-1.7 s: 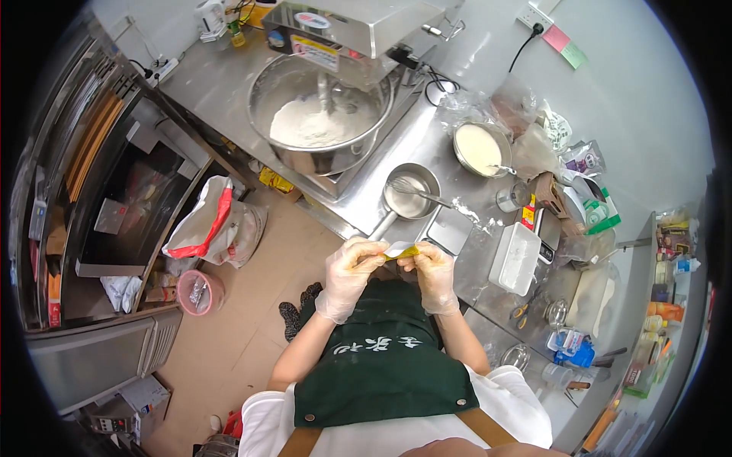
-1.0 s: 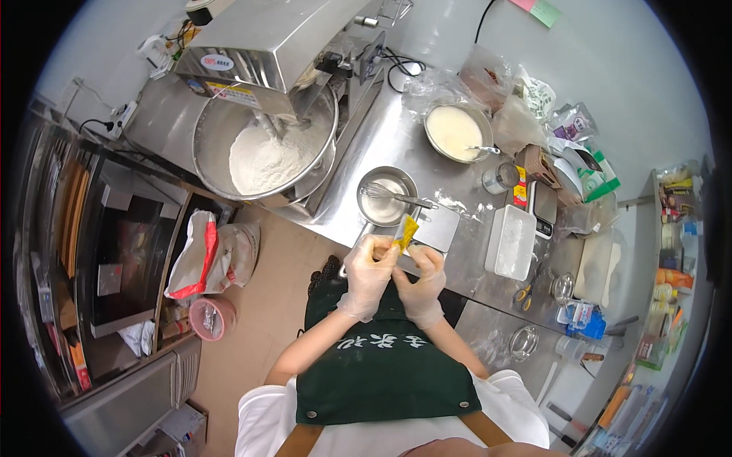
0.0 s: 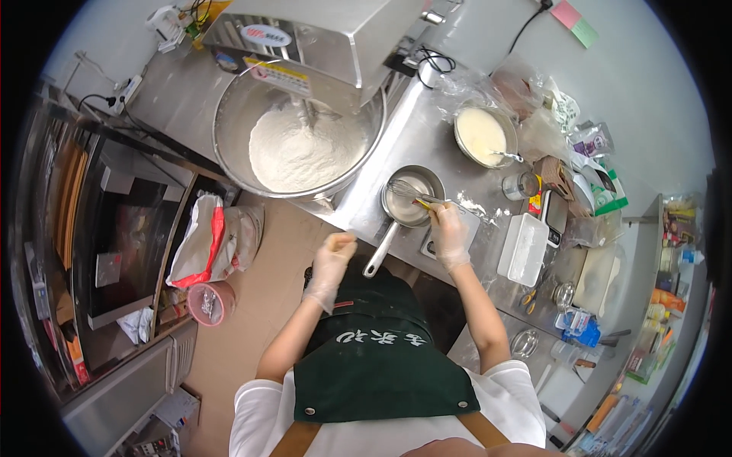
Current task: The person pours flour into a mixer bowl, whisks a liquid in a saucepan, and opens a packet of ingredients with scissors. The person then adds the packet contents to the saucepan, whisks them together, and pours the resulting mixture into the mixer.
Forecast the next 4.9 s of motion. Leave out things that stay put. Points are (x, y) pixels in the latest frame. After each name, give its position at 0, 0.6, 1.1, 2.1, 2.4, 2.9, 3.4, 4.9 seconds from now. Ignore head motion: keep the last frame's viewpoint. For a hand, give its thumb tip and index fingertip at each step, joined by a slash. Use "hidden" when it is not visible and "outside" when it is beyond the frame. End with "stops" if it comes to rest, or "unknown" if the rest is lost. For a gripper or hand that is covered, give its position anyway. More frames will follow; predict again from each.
small yellow packet: (426, 205) (416, 208) (421, 205) (420, 204) (419, 204) (420, 203) (414, 198) (228, 298)
left hand: (354, 245)/(351, 239) (306, 270)/(305, 266) (340, 249)/(341, 245) (409, 206)/(411, 202) (407, 205)/(408, 201) (410, 205)/(412, 199) (399, 203)/(400, 192) (350, 398)/(357, 393)
right hand: (430, 212)/(432, 209) (424, 205)/(423, 205) (425, 207)/(427, 204) (430, 207)/(429, 204) (429, 206)/(428, 205) (427, 208)/(425, 204) (422, 204)/(420, 199) (228, 302)/(227, 296)

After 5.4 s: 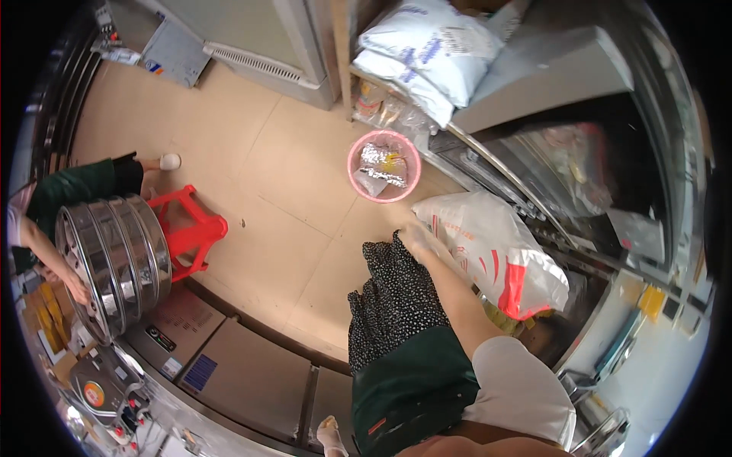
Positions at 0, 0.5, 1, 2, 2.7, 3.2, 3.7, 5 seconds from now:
steel saucepan: (509, 445) (509, 445) (509, 445) (509, 454) outside outside outside outside
metal wire whisk: hidden hidden (497, 438) (500, 456) outside outside outside outside
left hand: (331, 419)/(332, 415) (290, 347)/(290, 342) (427, 383)/(420, 377) (475, 444)/(474, 437) outside/(464, 456) outside/(457, 454) outside outside
right hand: (403, 230)/(402, 229) (445, 368)/(444, 362) (485, 451)/(481, 451) outside outside outside outside outside

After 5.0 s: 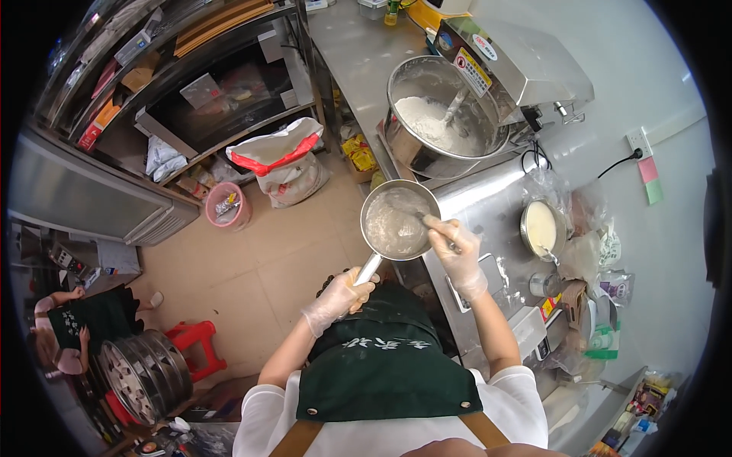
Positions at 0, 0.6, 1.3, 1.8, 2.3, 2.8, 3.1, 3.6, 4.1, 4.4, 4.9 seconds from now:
metal wire whisk: (421, 216) (428, 228) (412, 242) (398, 241) (412, 238) (418, 218) (415, 230) (404, 217) (415, 221) (402, 221) (410, 234)
right hand: (433, 234)/(433, 222) (433, 238)/(431, 229) (426, 255)/(422, 244) (419, 254)/(416, 242) (412, 258)/(409, 246) (422, 236)/(422, 226) (423, 243)/(421, 235) (418, 239)/(416, 230) (429, 233)/(428, 226) (415, 232)/(414, 227) (418, 239)/(418, 234)

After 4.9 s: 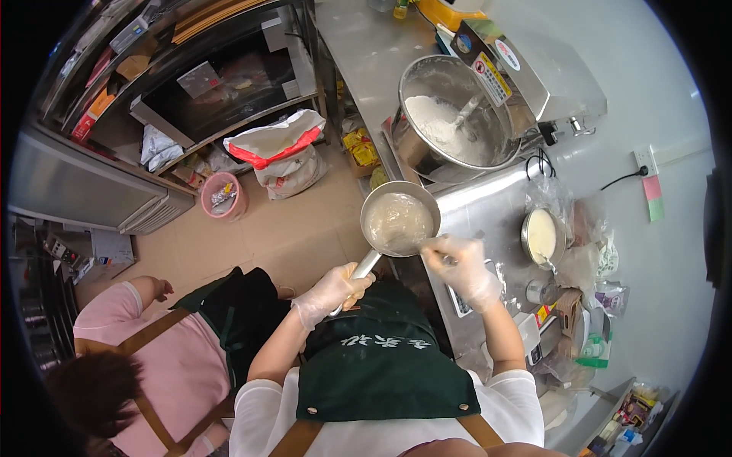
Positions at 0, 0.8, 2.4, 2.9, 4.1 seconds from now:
metal wire whisk: (416, 242) (434, 211) (423, 218) (412, 225) (430, 220)
right hand: (424, 247)/(424, 243) (439, 231)/(440, 222) (434, 242)/(432, 234) (424, 243)/(423, 238) (445, 236)/(441, 232)

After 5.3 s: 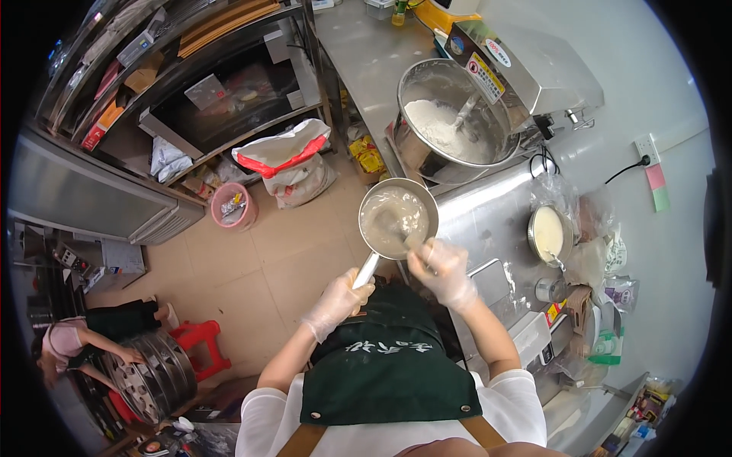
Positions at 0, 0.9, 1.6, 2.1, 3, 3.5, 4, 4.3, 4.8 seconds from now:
metal wire whisk: (406, 240) (416, 240) (423, 240) (418, 234) (433, 231) (403, 243) (422, 251) (416, 251) (431, 226)
left hand: (372, 288)/(370, 285) (372, 293)/(370, 288) (369, 292)/(367, 288) (358, 285)/(350, 284) (365, 284)/(356, 280) (366, 283)/(363, 280) (370, 287)/(370, 285) (370, 287)/(368, 286) (365, 284)/(364, 281)
right hand: (419, 252)/(420, 249) (418, 257)/(417, 250) (430, 251)/(429, 242) (429, 244)/(426, 235) (447, 231)/(443, 230) (423, 255)/(421, 246) (422, 265)/(423, 259) (423, 262)/(425, 259) (447, 234)/(439, 232)

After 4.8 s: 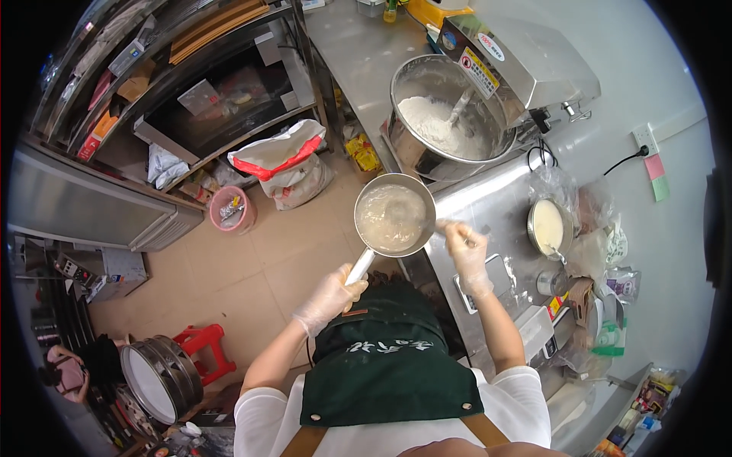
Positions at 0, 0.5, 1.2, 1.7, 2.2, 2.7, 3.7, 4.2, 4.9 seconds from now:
steel saucepan: (395, 215) (389, 210) (403, 219) (401, 217) (396, 143) (406, 69) (415, 67) (409, 62) (403, 67)
metal wire whisk: (429, 223) (415, 236) (401, 239) (418, 247) (440, 155) (436, 96) (472, 117) (472, 144) (459, 154)
left hand: (365, 283)/(364, 280) (363, 280)/(354, 273) (369, 284)/(370, 283) (369, 285)/(368, 284) (338, 229)/(332, 225) (353, 122)/(340, 125) (360, 109)/(349, 105) (355, 111)/(343, 96) (343, 123)/(336, 115)
right hand: (445, 231)/(438, 228) (435, 238)/(431, 235) (419, 249)/(420, 244) (421, 260)/(427, 258) (474, 158)/(469, 155) (453, 84)/(449, 89) (486, 131)/(487, 125) (482, 159)/(483, 151) (452, 179)/(461, 167)

